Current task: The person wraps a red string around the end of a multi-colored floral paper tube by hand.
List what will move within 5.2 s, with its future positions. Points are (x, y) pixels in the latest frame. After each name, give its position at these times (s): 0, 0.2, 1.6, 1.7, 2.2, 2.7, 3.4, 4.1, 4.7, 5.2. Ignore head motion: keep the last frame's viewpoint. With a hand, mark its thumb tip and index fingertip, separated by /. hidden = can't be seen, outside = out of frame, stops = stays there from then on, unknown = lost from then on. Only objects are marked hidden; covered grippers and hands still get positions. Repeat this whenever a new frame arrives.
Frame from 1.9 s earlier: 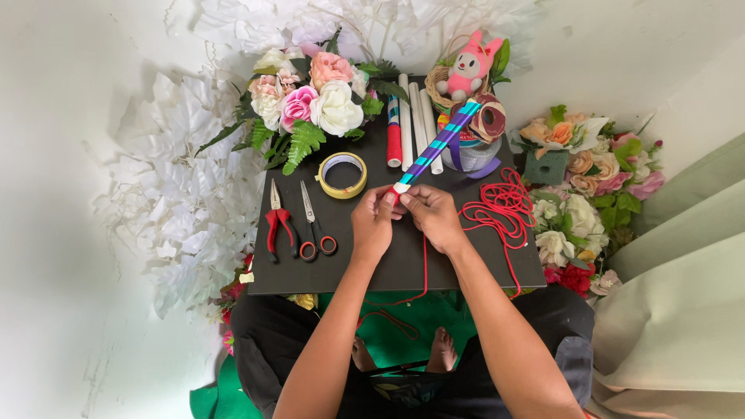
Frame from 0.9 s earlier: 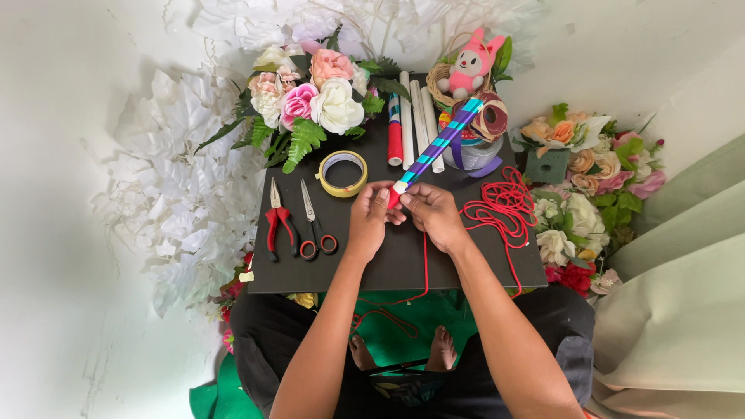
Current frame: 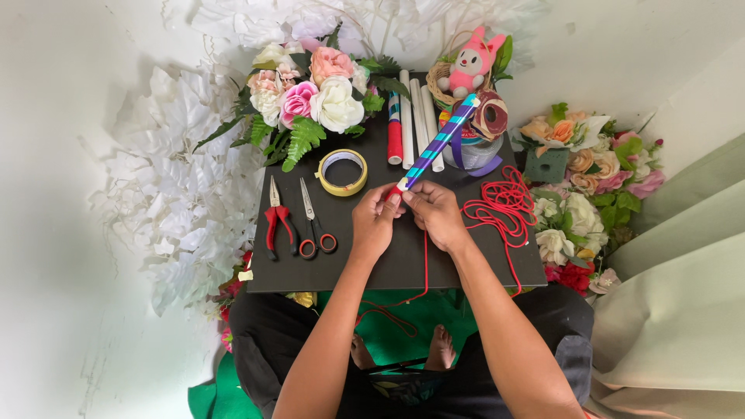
left hand: (395, 194)/(398, 184) (391, 193)/(398, 185) (389, 193)/(395, 182) (389, 193)/(395, 181) (388, 192)/(398, 183) (394, 192)/(400, 192) (385, 191)/(398, 195) (391, 190)/(397, 198) (386, 192)/(396, 204) (388, 192)/(398, 204)

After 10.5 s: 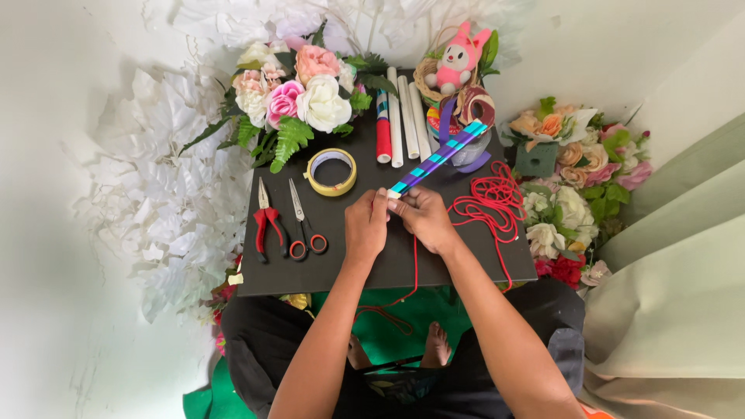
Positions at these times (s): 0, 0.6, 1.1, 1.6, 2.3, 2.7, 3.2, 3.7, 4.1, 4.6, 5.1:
purple and teal striped paper tube: (428, 165) (426, 163) (427, 163) (427, 165) (414, 148) (414, 148) (415, 154) (412, 151) (414, 153) stops
right hand: (388, 200)/(392, 200) (392, 202)/(394, 201) (389, 202)/(395, 202) (387, 204)/(395, 202) (395, 197)/(396, 197) (394, 200)/(394, 202) (393, 200)/(397, 200) (392, 202)/(396, 202) (402, 181)/(400, 174) (399, 174)/(406, 181) (396, 176)/(399, 174)

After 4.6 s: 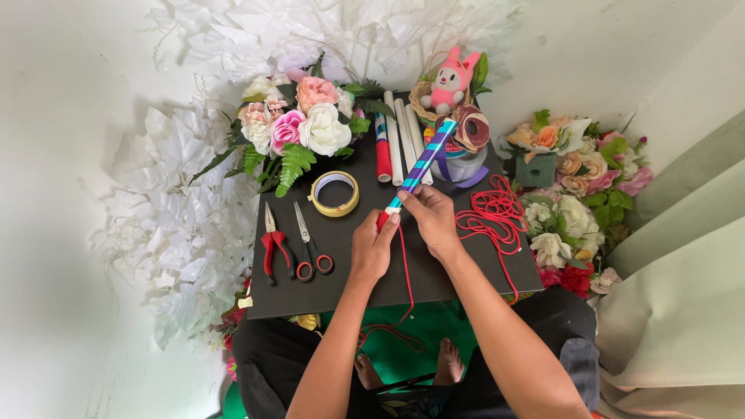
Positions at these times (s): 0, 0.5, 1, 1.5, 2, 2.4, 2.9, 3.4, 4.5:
purple and teal striped paper tube: (416, 172) (415, 174) (417, 174) (413, 171) (409, 171) (399, 166) (401, 166) (409, 169) (418, 176)
red string: (406, 271) (406, 272) (406, 272) (405, 272) (403, 272) (400, 274) (400, 275) (405, 274) (420, 282)
right hand: (398, 192)/(405, 199) (395, 195)/(397, 193) (393, 195)/(394, 192) (397, 194)/(389, 184) (403, 192)/(385, 185) (389, 219)/(391, 216) (386, 231)/(390, 223) (396, 220)/(394, 218) (395, 220)/(393, 218)

